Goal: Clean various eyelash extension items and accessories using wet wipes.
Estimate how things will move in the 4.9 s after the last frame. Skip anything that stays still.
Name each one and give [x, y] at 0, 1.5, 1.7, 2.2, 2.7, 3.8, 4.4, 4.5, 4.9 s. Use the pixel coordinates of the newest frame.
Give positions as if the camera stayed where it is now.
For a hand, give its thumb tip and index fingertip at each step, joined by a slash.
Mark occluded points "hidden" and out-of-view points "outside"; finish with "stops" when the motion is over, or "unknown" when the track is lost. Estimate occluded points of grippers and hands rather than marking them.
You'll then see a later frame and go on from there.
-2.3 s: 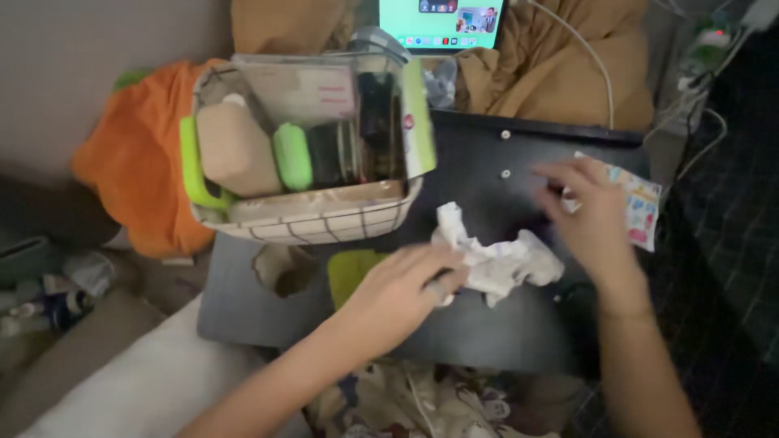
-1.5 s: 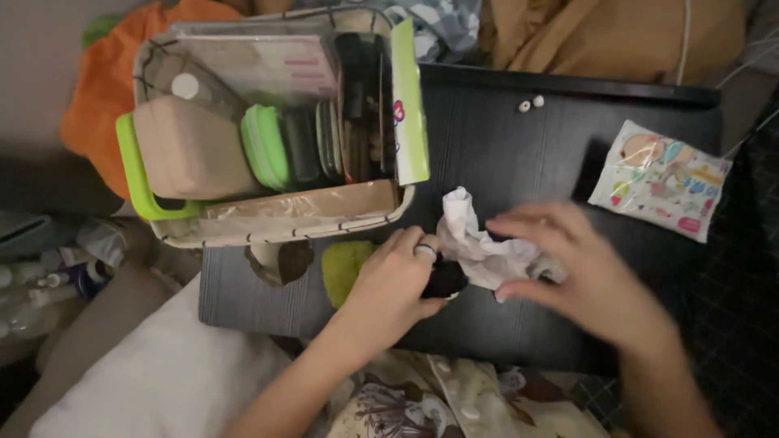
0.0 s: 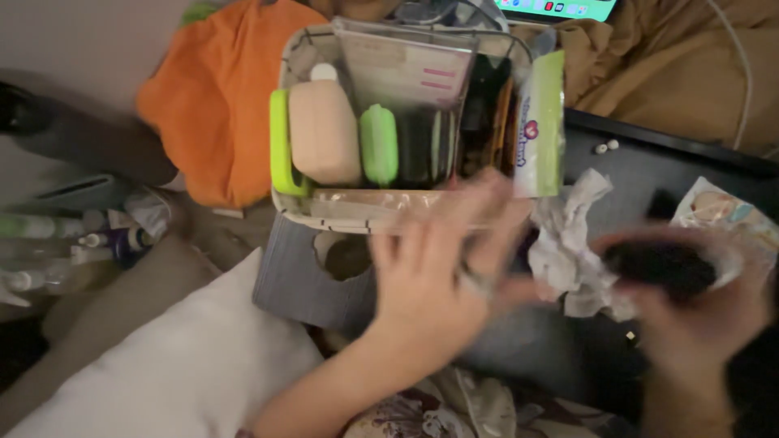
olive green earbud case: hidden [452, 277] [497, 292] [536, 270] [534, 250] [534, 250] [553, 272] [531, 273] [553, 276]
black and white earbud case: [667, 268] [477, 148] stops
large white wet wipe: [570, 246] [570, 246] [570, 246] [570, 246] [570, 246] [629, 253] [687, 240] [648, 253] [620, 242]
small twisted white wipe: [627, 285] [627, 285] [627, 285] [627, 285] [627, 285] [669, 274] [690, 272] [695, 271] [709, 269]
colorful wet wipes packet: [728, 221] [728, 221] [728, 221] [728, 221] [760, 222] [738, 220] stops
left hand: [558, 308]/[543, 218] [430, 291]/[440, 245] [480, 325]/[496, 247] [514, 305]/[546, 241] [663, 253]/[718, 217] [559, 235]/[554, 224] [557, 283]/[576, 234] [517, 307]/[539, 231] [551, 309]/[552, 235]
right hand: [613, 275]/[665, 228] [513, 210]/[483, 156] [603, 224]/[603, 201] [634, 284]/[661, 237] [772, 244]/outside [651, 293]/[672, 253] [672, 260]/[678, 227] [668, 270]/[665, 240] [655, 280]/[633, 255]

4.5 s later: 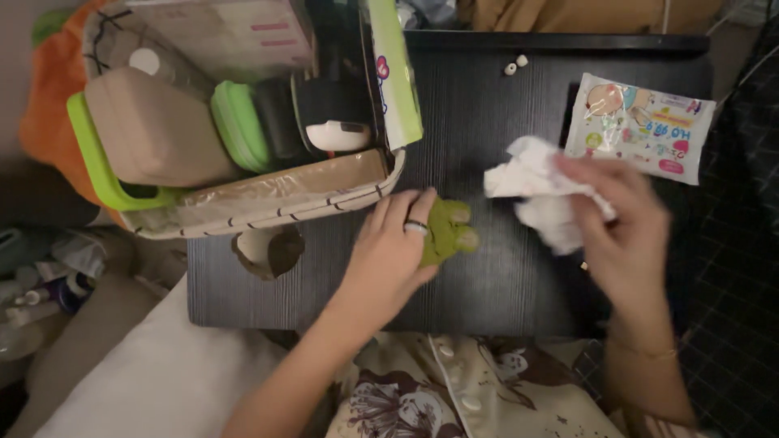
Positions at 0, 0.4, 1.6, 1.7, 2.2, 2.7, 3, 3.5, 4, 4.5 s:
olive green earbud case: [443, 231] [459, 231] [464, 219] [460, 229] [448, 230] [459, 236] [444, 235] [444, 234] [441, 231] [440, 240]
large white wet wipe: [543, 185] [526, 178] [561, 188] stops
small twisted white wipe: [605, 191] [618, 185] [618, 185] [618, 185] [656, 178] [487, 198] [499, 250] [512, 262] stops
black charging cable: [585, 265] [585, 265] [585, 265] [585, 265] [585, 265] [585, 265] [631, 287] [702, 321] hidden hidden
left hand: [437, 269]/[433, 188] [466, 264]/[438, 190] [473, 246]/[440, 183] [471, 241]/[437, 190] [443, 198]/[432, 192] [463, 205]/[455, 191] [441, 211]/[435, 191] [436, 207]/[429, 189] [429, 228]/[424, 189] [425, 290]/[422, 223]
right hand: [582, 196]/[570, 165] [573, 208]/[553, 187] [666, 326]/[721, 299] [648, 240]/[699, 213] [643, 181]/[680, 159] [489, 195]/[502, 189] [538, 256]/[541, 227] [717, 319]/[719, 320] [620, 284]/[622, 275] [607, 256]/[604, 243]

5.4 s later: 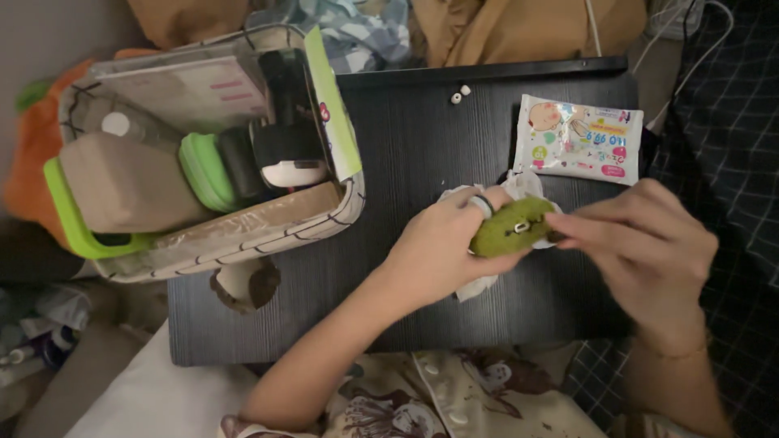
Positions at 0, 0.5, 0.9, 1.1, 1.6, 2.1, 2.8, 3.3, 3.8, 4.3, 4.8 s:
olive green earbud case: [512, 227] [519, 236] [518, 239] [530, 233] outside [670, 219] hidden hidden hidden hidden hidden
black and white earbud case: [290, 156] [290, 156] [290, 156] [290, 156] [290, 156] [290, 156] [290, 156] [290, 156] [319, 177] [445, 154] [404, 151]
left hand: [521, 256]/[507, 210] [536, 263]/[517, 203] [544, 263]/[506, 227] [556, 259]/[508, 239] [550, 276]/[552, 231] [565, 284]/[568, 259] [490, 278]/[500, 264] [267, 270]/[234, 253] [273, 262]/[211, 215] [294, 251]/[255, 213] [291, 199]/[275, 178]
right hand: [560, 233]/[566, 201] [580, 230]/[543, 208] [531, 265]/[526, 189] [516, 263]/[534, 187] [750, 238]/outside [669, 232]/[665, 228] [737, 174]/[744, 145] [300, 219]/[262, 166] [323, 196]/[328, 88] [478, 142]/[469, 70] [420, 168]/[449, 95]

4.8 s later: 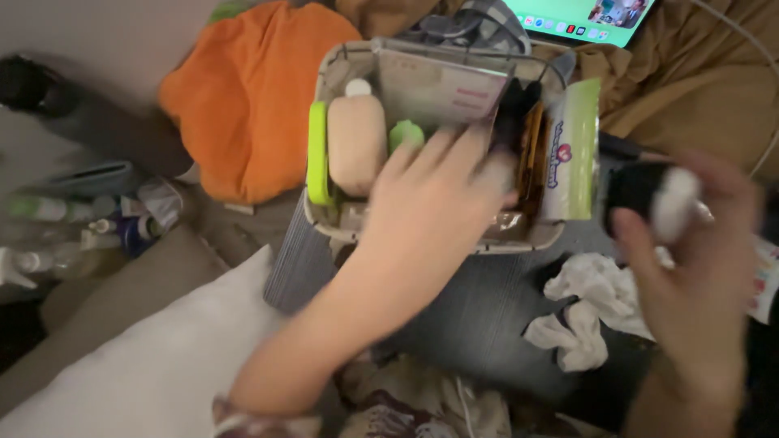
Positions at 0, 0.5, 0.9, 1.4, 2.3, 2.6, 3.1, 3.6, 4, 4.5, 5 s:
black and white earbud case: [651, 203] [580, 255] [629, 248] stops
large white wet wipe: [599, 286] [599, 286] [635, 288] [735, 292] [713, 338] [706, 315] [759, 383] [635, 339] [630, 359] [685, 347] [650, 336]
black XBLACK earbud case: hidden hidden [603, 288] [655, 307] [658, 340] [707, 374] [690, 347] [645, 318] [651, 321] [657, 320] [651, 323]
left hand: [495, 198]/[488, 173] [542, 136]/[540, 120] [613, 324]/[608, 263] [646, 335]/[639, 296] [618, 326]/[655, 315] [658, 352]/[713, 355] [651, 330]/[695, 335] [642, 323]/[675, 298] [610, 308]/[663, 304] [632, 316]/[665, 298] [631, 323]/[676, 303]
right hand: [618, 217]/[686, 163] [542, 260]/[573, 227] [629, 326]/[657, 299] [729, 343]/[738, 334] [667, 326]/[631, 284] [653, 329]/[655, 285] [725, 360]/[767, 342] [655, 330]/[672, 329] [685, 332]/[691, 325] [699, 338]/[710, 330] [661, 324]/[679, 313]

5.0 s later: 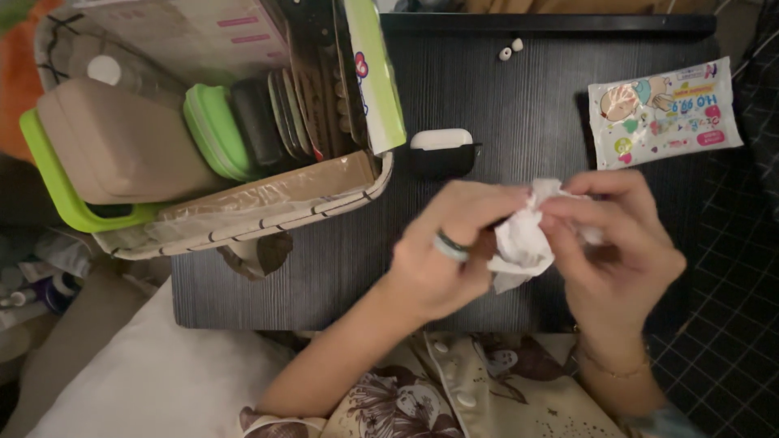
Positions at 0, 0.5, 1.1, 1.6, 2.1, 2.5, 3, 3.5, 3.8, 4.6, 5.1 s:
large white wet wipe: [531, 234] [547, 243] [558, 290] [607, 268] [563, 283] [591, 283] [591, 259] [599, 250] [583, 253] [547, 290] [613, 275]
black XBLACK earbud case: [510, 223] [504, 229] [525, 244] [526, 245] [552, 244] [538, 258] [521, 231] [523, 212] [517, 224] [530, 210] [514, 200]
left hand: [505, 227]/[519, 194] [493, 239]/[511, 205] [501, 258]/[498, 193] [502, 245]/[460, 190] [496, 264]/[510, 262] [517, 260]/[527, 233] [502, 238]/[457, 197] [514, 229]/[519, 200] [512, 226]/[516, 209] [516, 228]/[530, 184] [496, 220]/[511, 175]
right hand: [544, 216]/[553, 198] [521, 243]/[544, 221] [525, 287]/[538, 265] [612, 265]/[638, 247] [547, 260]/[559, 257] [583, 263]/[587, 259] [603, 226]/[618, 222] [602, 225]/[616, 217] [557, 242]/[582, 229] [548, 248]/[547, 236] [681, 224]/[665, 206]

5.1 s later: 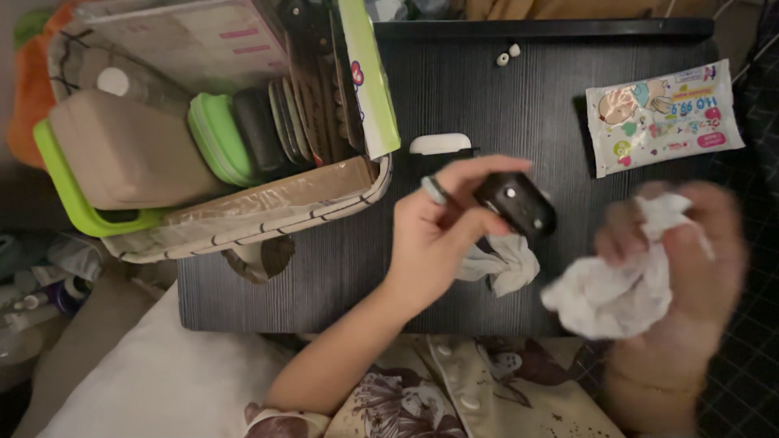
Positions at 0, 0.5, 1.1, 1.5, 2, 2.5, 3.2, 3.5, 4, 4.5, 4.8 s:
large white wet wipe: [618, 280] [620, 238] [604, 229] [592, 224] [573, 244] [563, 244] [574, 226] [563, 223] [559, 265] [556, 271] [547, 247]
black XBLACK earbud case: [517, 203] [524, 208] [518, 218] [510, 223] [517, 220] [504, 191] [514, 198] [526, 211] [536, 208] [530, 214] [533, 237]
left hand: [499, 223]/[514, 179] [513, 229]/[517, 192] [526, 247]/[518, 194] [523, 251]/[507, 201] [487, 227]/[519, 198] [502, 207]/[503, 174] [488, 206]/[511, 184] [486, 215]/[518, 193] [524, 232]/[526, 235] [511, 248]/[509, 255] [498, 251]/[520, 237]
right hand: [687, 229]/[672, 210] [594, 216]/[621, 203] [545, 207]/[589, 190] [536, 210]/[574, 205] [550, 225]/[570, 207] [525, 213]/[541, 198] [528, 210]/[548, 202] [560, 179]/[565, 186] [550, 240]/[564, 235] [546, 224]/[553, 230] [548, 177]/[546, 178]

